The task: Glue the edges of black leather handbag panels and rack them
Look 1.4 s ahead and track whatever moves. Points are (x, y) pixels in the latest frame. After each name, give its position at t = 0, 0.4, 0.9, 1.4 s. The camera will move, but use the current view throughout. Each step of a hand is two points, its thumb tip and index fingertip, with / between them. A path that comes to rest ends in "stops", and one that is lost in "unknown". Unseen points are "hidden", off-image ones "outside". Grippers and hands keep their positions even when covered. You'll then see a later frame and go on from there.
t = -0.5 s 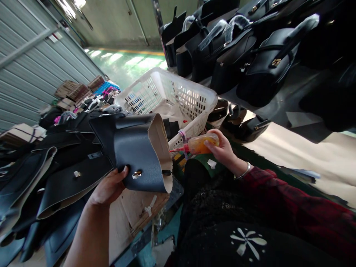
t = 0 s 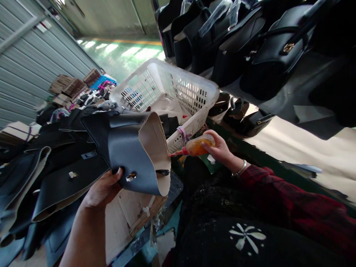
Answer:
glue bottle with red nozzle: (197, 146) (199, 155) (196, 162) (198, 159)
right hand: (199, 143)/(203, 138) (202, 148)/(203, 146) (200, 155)/(201, 155) (204, 153)/(205, 152)

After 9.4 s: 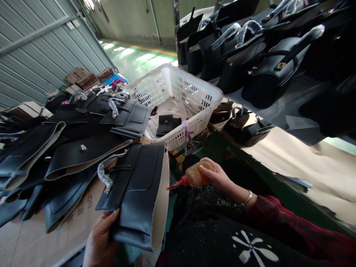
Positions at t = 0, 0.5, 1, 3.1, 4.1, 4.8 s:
black leather handbag body: (138, 193) (140, 190) (140, 188) (151, 191) hidden hidden
glue bottle with red nozzle: (196, 175) (203, 168) (199, 191) (201, 198) hidden (223, 170)
left hand: (121, 208)/(118, 207) (125, 210)/(122, 209) (127, 207)/(124, 206) (134, 222)/(137, 224) unknown
right hand: (200, 166)/(200, 166) (206, 162)/(207, 160) (203, 181)/(202, 179) (201, 185)/(193, 190) unknown

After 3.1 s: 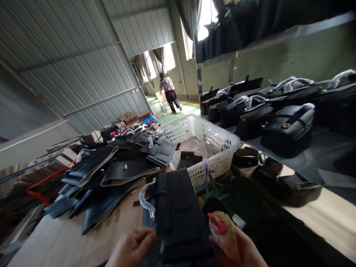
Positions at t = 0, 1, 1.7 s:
glue bottle with red nozzle: (224, 236) hidden (246, 210)

